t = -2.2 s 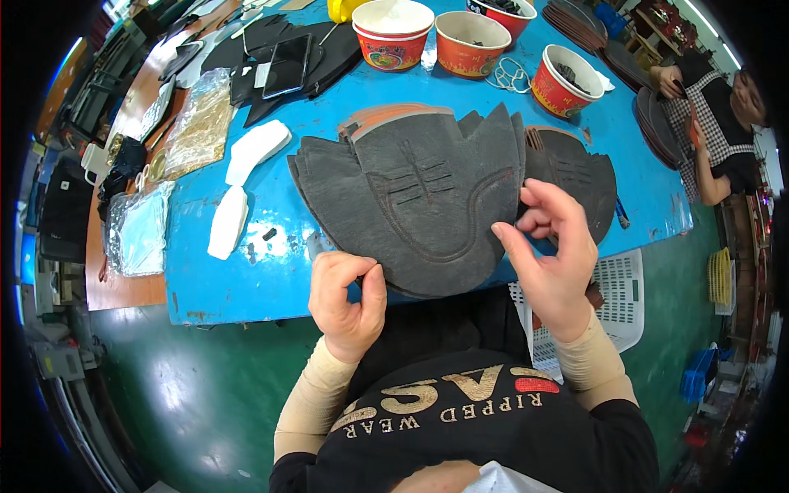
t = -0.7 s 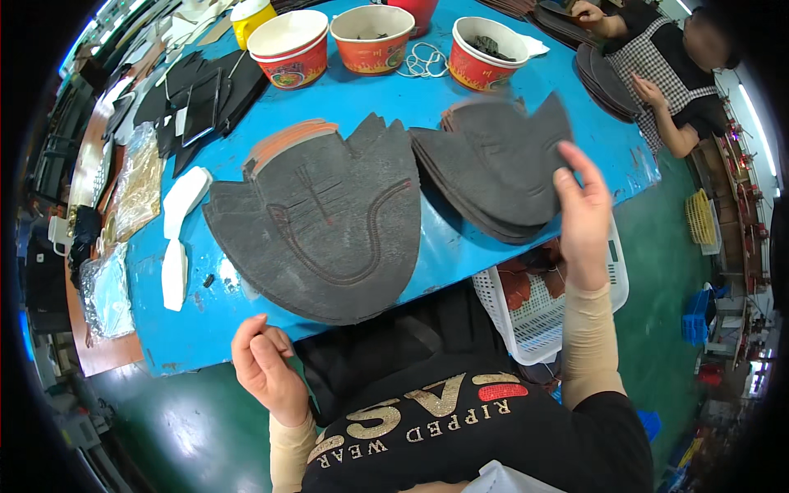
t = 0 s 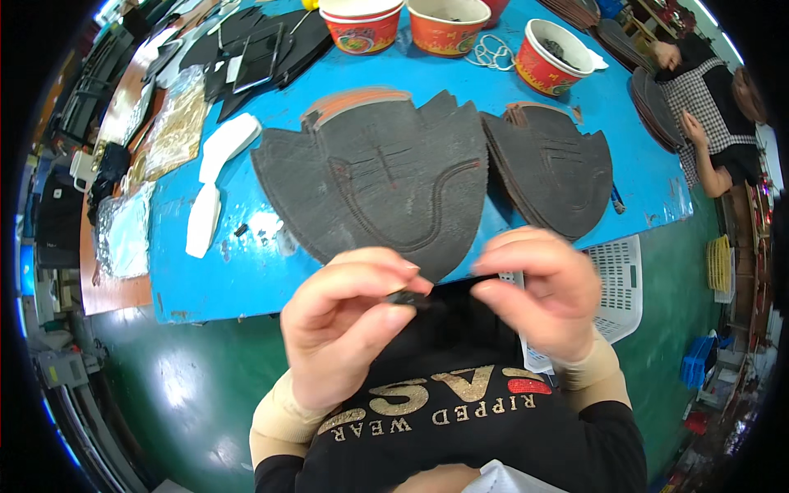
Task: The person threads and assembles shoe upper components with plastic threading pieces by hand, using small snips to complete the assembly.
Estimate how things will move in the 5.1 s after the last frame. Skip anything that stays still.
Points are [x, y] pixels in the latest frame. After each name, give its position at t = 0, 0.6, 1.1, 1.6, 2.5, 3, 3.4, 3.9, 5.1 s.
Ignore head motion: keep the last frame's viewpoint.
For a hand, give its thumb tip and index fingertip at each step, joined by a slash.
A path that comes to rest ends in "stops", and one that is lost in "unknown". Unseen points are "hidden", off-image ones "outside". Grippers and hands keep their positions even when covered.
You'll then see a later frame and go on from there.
bunch of small black plastic strips: [404, 298] [387, 274] [422, 286] [394, 275] hidden hidden hidden [354, 252] [386, 258]
left hand: [393, 310]/[379, 274] [393, 288]/[380, 264] [425, 304]/[414, 266] [397, 286]/[384, 257] [399, 294]/[392, 271] [406, 297]/[397, 273] [404, 295]/[402, 272] [379, 270]/[360, 218] [386, 272]/[382, 252]
right hand: [484, 280]/[496, 248] [398, 274]/[404, 255] [419, 295]/[437, 261] [406, 277]/[424, 258] [408, 287]/[428, 259] [408, 289]/[428, 254] [418, 289]/[446, 265] [451, 249]/[485, 207] [412, 262]/[428, 241]

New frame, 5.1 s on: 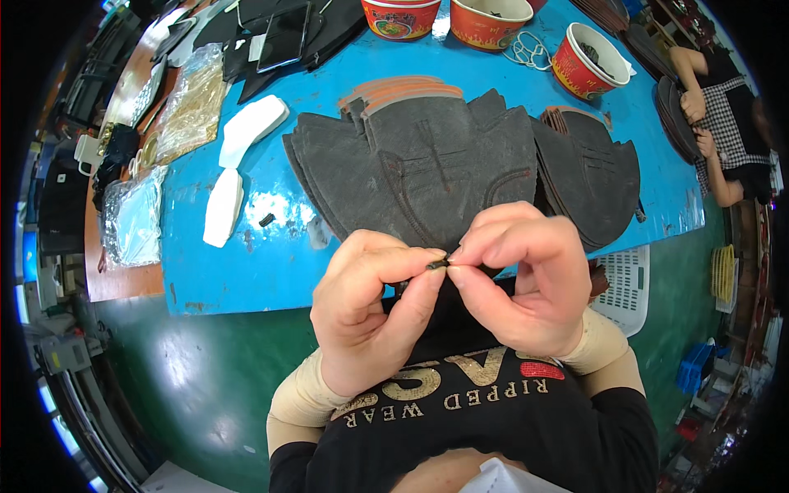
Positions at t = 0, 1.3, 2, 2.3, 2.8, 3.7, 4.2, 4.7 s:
bunch of small black plastic strips: [435, 264] [350, 254] hidden hidden hidden hidden [426, 274] [426, 265]
left hand: [431, 276]/[432, 257] [360, 266]/[350, 244] [421, 232]/[429, 210] [434, 217]/[449, 187] [434, 217]/[448, 189] [434, 328]/[448, 320] [412, 287]/[424, 262] [423, 281]/[427, 252]
right hand: [459, 267]/[484, 252] [479, 162]/[487, 147] [481, 177]/[475, 157] [480, 177]/[476, 161] [492, 192]/[481, 171] [481, 300]/[493, 276] [560, 298]/[560, 266] [450, 271]/[460, 244]

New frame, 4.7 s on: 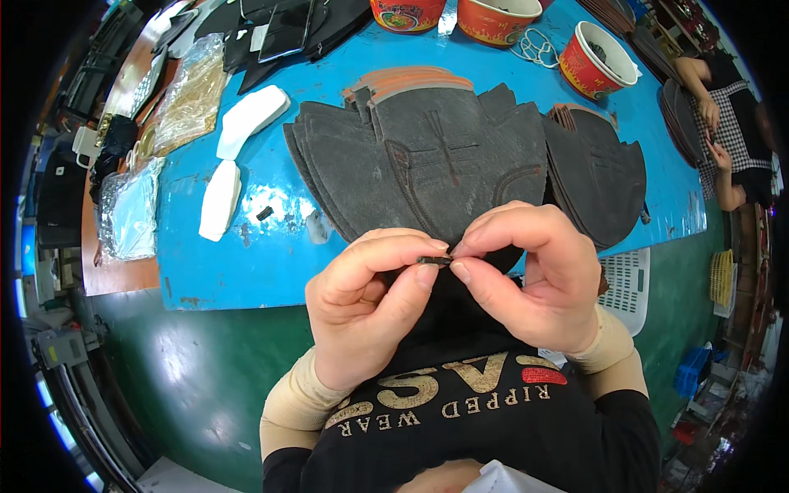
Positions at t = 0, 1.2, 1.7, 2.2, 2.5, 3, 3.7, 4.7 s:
bunch of small black plastic strips: [433, 260] [481, 316] [465, 293] [444, 285] [442, 272] [433, 288] [406, 299] hidden
thin black plastic threading strip: hidden hidden hidden hidden hidden [450, 286] [438, 286] [432, 177]
left hand: [429, 277]/[434, 246] [478, 332]/[485, 300] [461, 304]/[477, 281] [443, 293]/[452, 267] [440, 282]/[444, 251] [446, 306]/[439, 282] [440, 304]/[424, 283] [414, 268]/[421, 240]
right hand: [457, 267]/[469, 239] [584, 288]/[556, 273] [484, 302]/[493, 272] [462, 289]/[476, 263] [456, 275]/[477, 259] [466, 290]/[492, 246] [459, 285]/[500, 255] [467, 177]/[474, 178]

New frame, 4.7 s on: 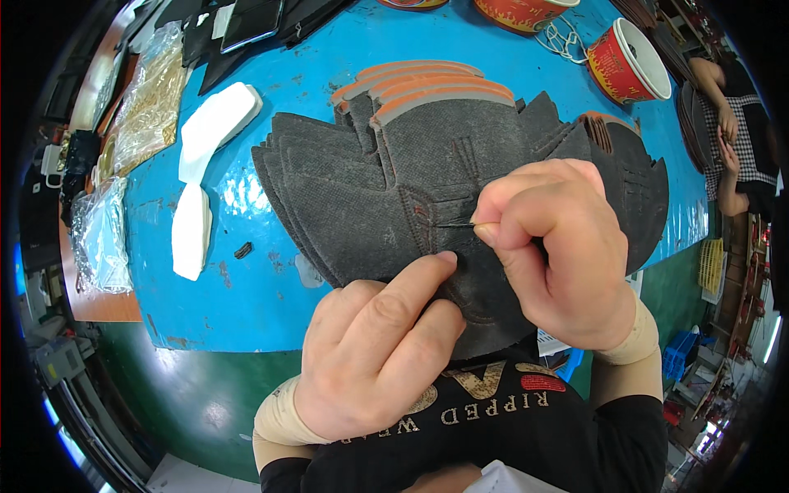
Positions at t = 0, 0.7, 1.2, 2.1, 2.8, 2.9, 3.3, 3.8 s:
thin black plastic threading strip: [454, 226] [464, 219] [456, 219] [449, 208] [455, 205] [456, 204] [462, 204] [465, 207]
blue-handled thread snips: hidden hidden hidden hidden [692, 215] [720, 227] [551, 309] [531, 291]
left hand: [426, 322]/[441, 310] [430, 297]/[431, 292] [426, 297]/[426, 292] [414, 280]/[430, 269] [427, 268]/[439, 262] [425, 268]/[437, 261] [434, 283]/[440, 272] [441, 291]/[440, 276]
right hand: [495, 222]/[512, 240] [511, 212]/[528, 230] [512, 256]/[509, 259] [620, 204]/[632, 203] [672, 213]/[676, 196] [684, 222]/[685, 198] [553, 258]/[504, 273] [532, 255]/[506, 286]

